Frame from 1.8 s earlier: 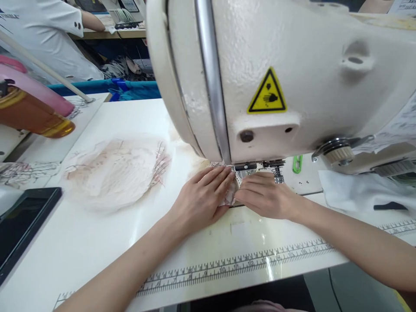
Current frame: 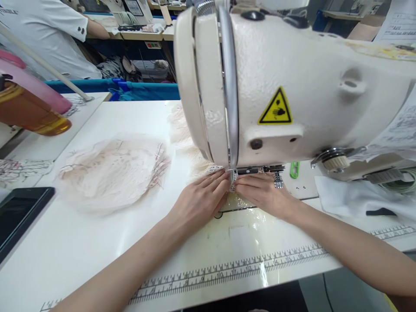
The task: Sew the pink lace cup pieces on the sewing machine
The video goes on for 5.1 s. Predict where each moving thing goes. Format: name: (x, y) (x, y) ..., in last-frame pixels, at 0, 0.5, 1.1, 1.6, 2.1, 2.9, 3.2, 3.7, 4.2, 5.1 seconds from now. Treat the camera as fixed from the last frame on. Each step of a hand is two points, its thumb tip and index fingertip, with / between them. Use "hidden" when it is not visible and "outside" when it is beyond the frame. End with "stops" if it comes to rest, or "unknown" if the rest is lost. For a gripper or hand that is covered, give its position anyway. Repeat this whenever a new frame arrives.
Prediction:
pink lace cup piece: (113, 173) (113, 173) (113, 173) (113, 173) (113, 173) (113, 173) (124, 174) (128, 177) (164, 191) (228, 215)
left hand: (227, 191)/(230, 186) (228, 193)/(235, 179) (228, 191)/(236, 177) (225, 192)/(233, 178) (229, 192)/(234, 177) (212, 179)/(213, 173) (134, 172)/(140, 177) (119, 172)/(121, 184) unknown
right hand: (245, 188)/(235, 194) (247, 182)/(238, 186) (246, 176)/(238, 182) (241, 188)/(237, 180) (240, 189)/(236, 179) (246, 185)/(242, 177) (244, 188)/(243, 178) (246, 182)/(243, 179) (247, 178)/(243, 177) (252, 180)/(240, 179)

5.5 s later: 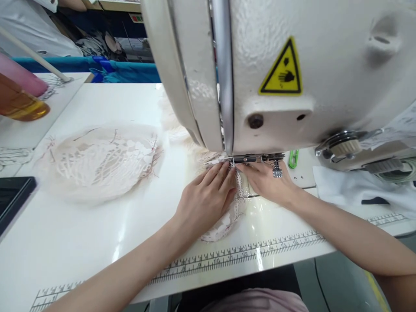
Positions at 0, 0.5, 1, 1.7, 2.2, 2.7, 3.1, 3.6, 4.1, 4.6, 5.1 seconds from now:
pink lace cup piece: (224, 202) (223, 201) (224, 189) (222, 187) (224, 185) (223, 184) (224, 183) (224, 180) (218, 177) (216, 174) (215, 173)
left hand: (236, 188)/(237, 169) (236, 187)/(238, 169) (234, 219)/(239, 206) (211, 218)/(219, 210) (223, 196)/(227, 202) (226, 199)/(232, 197) (230, 203)/(233, 194) (231, 198)/(239, 189) (221, 194)/(225, 192) (216, 188)/(226, 182) (222, 188)/(232, 171)
right hand: (247, 171)/(232, 166) (250, 172)/(232, 167) (258, 170)/(244, 177) (243, 197)/(241, 189) (247, 190)/(241, 191) (241, 197)/(238, 197) (242, 194)/(235, 192) (244, 185)/(239, 185) (236, 190)/(230, 193) (237, 184)/(229, 188) (240, 180)/(233, 183)

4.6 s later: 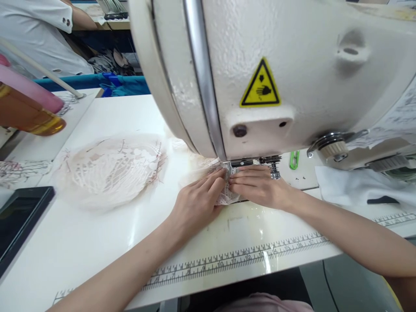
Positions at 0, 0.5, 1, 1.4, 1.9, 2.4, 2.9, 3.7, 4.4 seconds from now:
pink lace cup piece: (217, 178) (216, 177) (216, 177) (216, 173) (212, 171) (210, 170) stops
left hand: (217, 191)/(227, 186) (224, 192)/(233, 175) (231, 191)/(236, 176) (231, 188)/(236, 174) (224, 187)/(229, 185) (221, 187)/(230, 177) (223, 188)/(231, 173) (228, 189)/(234, 172) (229, 191)/(236, 184)
right hand: (238, 187)/(231, 191) (241, 183)/(234, 187) (247, 176)/(244, 182) (245, 175)/(238, 179) (243, 180)/(231, 183) (238, 185)/(228, 189) (239, 183)/(235, 189) (249, 173)/(241, 177) (247, 174)/(237, 175)

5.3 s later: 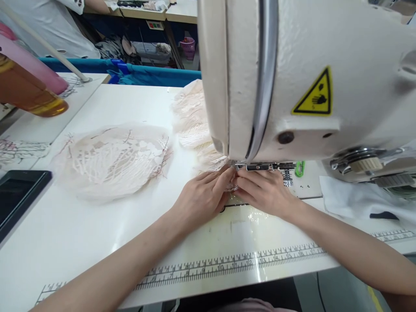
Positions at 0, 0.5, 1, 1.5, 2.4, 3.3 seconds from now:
right hand: (239, 186)/(238, 182) (249, 184)/(238, 187) (248, 184)/(237, 187) (247, 184)/(234, 188) (253, 175)/(244, 179) (244, 187)/(239, 179)

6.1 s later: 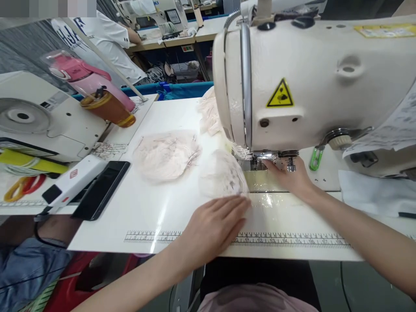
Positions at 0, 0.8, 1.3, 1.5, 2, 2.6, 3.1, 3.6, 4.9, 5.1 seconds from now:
pink lace cup piece: (224, 180) (238, 191) (234, 179) (232, 179) (234, 178) (235, 177) (241, 171) stops
left hand: (243, 219)/(252, 202) (252, 189)/(258, 173) (247, 177)/(254, 164) (247, 176)/(253, 163) (247, 176)/(252, 162) (217, 204)/(227, 196) (232, 170)/(244, 174) (240, 179)/(255, 168) (246, 181)/(255, 166) (247, 179)/(256, 166)
right hand: (264, 161)/(261, 156) (272, 172)/(260, 179) (266, 171)/(254, 172) (267, 170)/(255, 171) (267, 169)/(256, 168) (269, 173)/(255, 173) (261, 175)/(253, 178) (260, 176)/(252, 181) (263, 171)/(256, 175) (263, 170)/(256, 174)

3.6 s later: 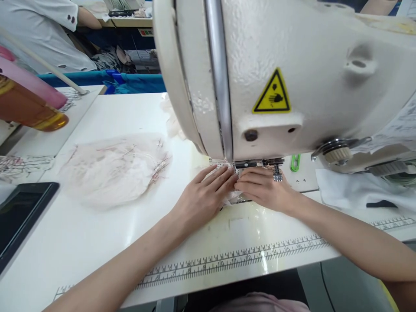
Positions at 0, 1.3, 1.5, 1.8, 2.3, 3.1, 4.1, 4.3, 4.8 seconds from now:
pink lace cup piece: (224, 182) (223, 180) (223, 179) (224, 178) (220, 175) (218, 174) (214, 171) stops
left hand: (223, 191)/(239, 176) (230, 192)/(239, 174) (230, 190)/(240, 174) (226, 192)/(239, 178) (222, 191)/(235, 175) (228, 191)/(232, 173) (231, 189)/(233, 171) (226, 188)/(237, 178) (223, 186)/(231, 180)
right hand: (245, 185)/(236, 192) (247, 179)/(240, 184) (248, 178)/(240, 183) (248, 180)/(238, 184) (242, 183)/(231, 188) (245, 180)/(236, 186) (246, 173)/(242, 178) (247, 174)/(242, 175) (246, 178)/(235, 182)

